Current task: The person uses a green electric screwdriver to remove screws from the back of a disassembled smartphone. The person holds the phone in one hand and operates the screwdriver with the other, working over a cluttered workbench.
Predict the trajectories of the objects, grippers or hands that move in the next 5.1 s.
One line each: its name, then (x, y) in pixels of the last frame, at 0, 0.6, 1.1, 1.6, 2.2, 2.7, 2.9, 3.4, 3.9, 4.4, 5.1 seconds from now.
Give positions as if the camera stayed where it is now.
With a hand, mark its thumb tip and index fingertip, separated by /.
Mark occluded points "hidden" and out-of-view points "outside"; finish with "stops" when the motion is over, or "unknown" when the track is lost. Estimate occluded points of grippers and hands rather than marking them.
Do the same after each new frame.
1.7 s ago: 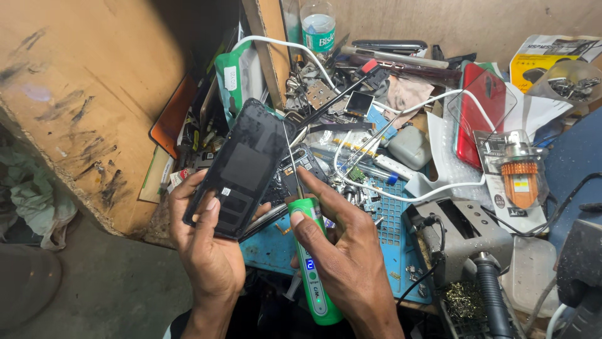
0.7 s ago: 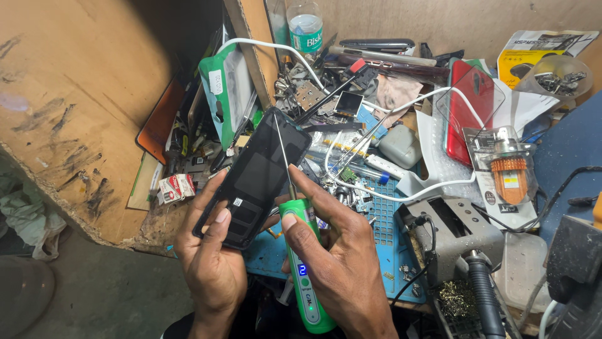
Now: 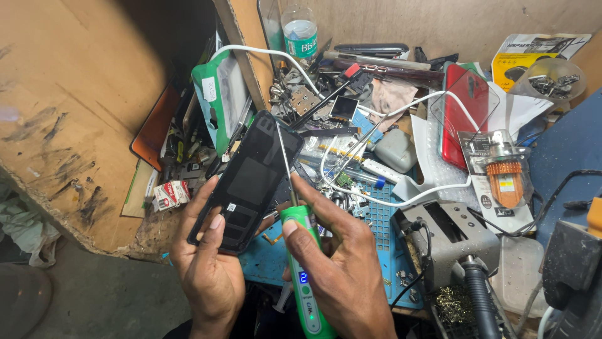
black smartphone back cover: (245, 183) (249, 184) (251, 184) (254, 185) (258, 186) (258, 185) (259, 185) (257, 185) (253, 185) stops
green electric screwdriver: (302, 246) (301, 245) (303, 245) (305, 246) (312, 244) (313, 243) (315, 243) (315, 243) (315, 250) stops
left hand: (221, 217)/(214, 178) (224, 221)/(222, 184) (225, 220)/(225, 182) (226, 221)/(227, 182) (229, 219)/(229, 182) (230, 220)/(230, 182) (230, 219)/(230, 181) (227, 217)/(227, 180) (224, 214)/(225, 177) stops
right hand: (282, 226)/(290, 177) (286, 228)/(291, 180) (289, 230)/(294, 182) (287, 227)/(290, 180) (298, 228)/(301, 181) (298, 228)/(301, 181) (299, 228)/(302, 181) (299, 231)/(303, 180) (295, 247)/(292, 199) stops

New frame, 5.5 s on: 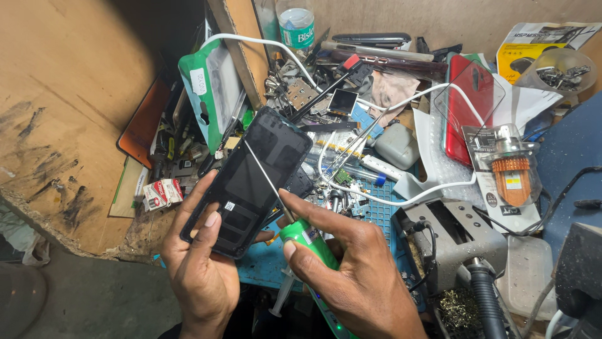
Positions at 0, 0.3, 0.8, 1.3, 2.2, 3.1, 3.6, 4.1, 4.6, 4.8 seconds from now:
green electric screwdriver: (311, 252) (313, 254) (315, 252) (319, 249) (314, 253) (311, 263) (310, 267) (312, 258) (325, 246) (323, 246)
right hand: (289, 249)/(285, 199) (289, 254)/(285, 199) (291, 249)/(289, 200) (296, 244)/(294, 193) (291, 250)/(286, 201) (287, 266)/(276, 211) (286, 276)/(270, 220) (290, 262)/(282, 209) (304, 239)/(304, 188) (304, 241)/(302, 192)

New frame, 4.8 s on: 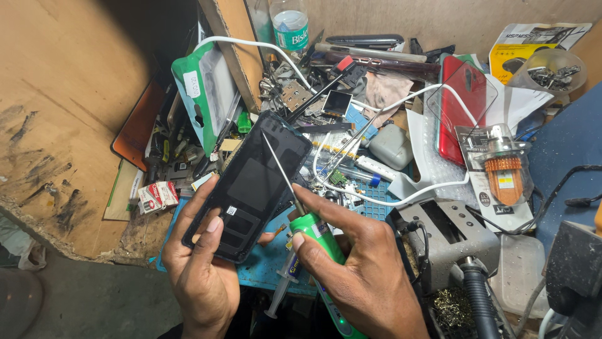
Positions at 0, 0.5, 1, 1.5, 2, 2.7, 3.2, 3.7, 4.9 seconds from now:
green electric screwdriver: (319, 247) (307, 261) (313, 252) (325, 241) (313, 250) stops
right hand: (299, 242)/(297, 193) (283, 267)/(273, 211) (291, 249)/(288, 200) (302, 232)/(304, 180) (292, 248)/(289, 196) (283, 260)/(278, 204) (286, 254)/(280, 202) stops

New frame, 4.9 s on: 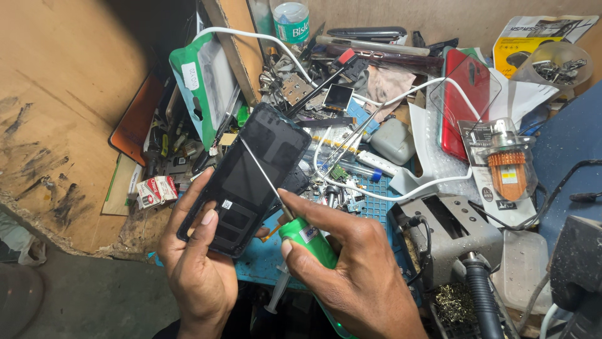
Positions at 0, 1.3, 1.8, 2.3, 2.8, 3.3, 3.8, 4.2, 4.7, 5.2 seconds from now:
black smartphone back cover: (244, 180) (239, 176) (232, 172) (239, 175) (243, 170) (239, 171) stops
green electric screwdriver: (311, 249) (302, 262) (293, 253) (299, 259) (303, 252) (298, 252) (294, 266) stops
left hand: (210, 214)/(211, 173) (208, 207)/(208, 167) (199, 204)/(197, 161) (207, 205)/(206, 164) (209, 203)/(207, 161) (204, 205)/(205, 164) (206, 204)/(197, 162) (207, 204)/(201, 168) stops
right hand: (288, 248)/(284, 196) (277, 264)/(267, 212) (269, 254)/(266, 201) (273, 262)/(267, 209) (281, 260)/(273, 210) (273, 258)/(268, 205) (275, 275)/(259, 224) (272, 278)/(256, 225) (269, 281)/(255, 230) (273, 277)/(258, 225)

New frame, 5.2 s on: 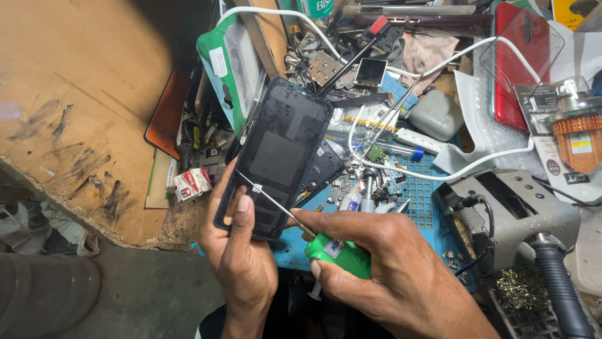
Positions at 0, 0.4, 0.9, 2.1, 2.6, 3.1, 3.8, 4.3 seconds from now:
black smartphone back cover: (274, 158) (273, 159) (271, 159) (244, 153) (245, 151) (243, 153) (248, 154) (242, 153)
green electric screwdriver: (344, 257) (344, 260) (343, 256) (358, 235) (359, 231) (356, 234) stops
left hand: (244, 197)/(238, 161) (243, 198)/(239, 160) (243, 196)/(234, 159) (225, 196)/(211, 160) stops
right hand: (325, 272)/(301, 217) (325, 276)/(299, 220) (322, 270)/(301, 215) (328, 234)/(328, 187) (333, 227)/(336, 181) (329, 235)/(330, 191) stops

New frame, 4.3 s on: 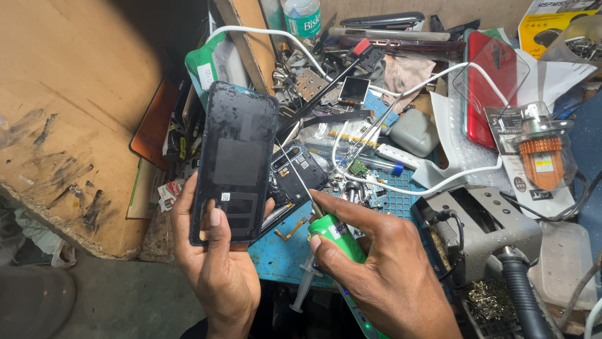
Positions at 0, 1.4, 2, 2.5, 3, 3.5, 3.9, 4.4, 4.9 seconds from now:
black smartphone back cover: (233, 164) (238, 165) (242, 166) (252, 167) (240, 166) (244, 167) (230, 166) (214, 164) (219, 165)
green electric screwdriver: (340, 244) (340, 246) (339, 244) (336, 245) (338, 244) (332, 247) (310, 254) (293, 264) (294, 264)
left hand: (213, 207)/(202, 172) (218, 209)/(206, 174) (223, 209)/(211, 174) (235, 214)/(217, 176) (223, 210)/(211, 177) (226, 214)/(212, 178) (223, 215)/(193, 184) (218, 213)/(188, 172) (219, 214)/(198, 173)
right hand: (314, 244)/(314, 200) (315, 245)/(318, 203) (314, 242)/(318, 199) (314, 241)/(320, 200) (316, 238)/(317, 193) (313, 241)/(310, 201) (292, 243)/(283, 204) (277, 252)/(275, 212) (280, 253)/(275, 209)

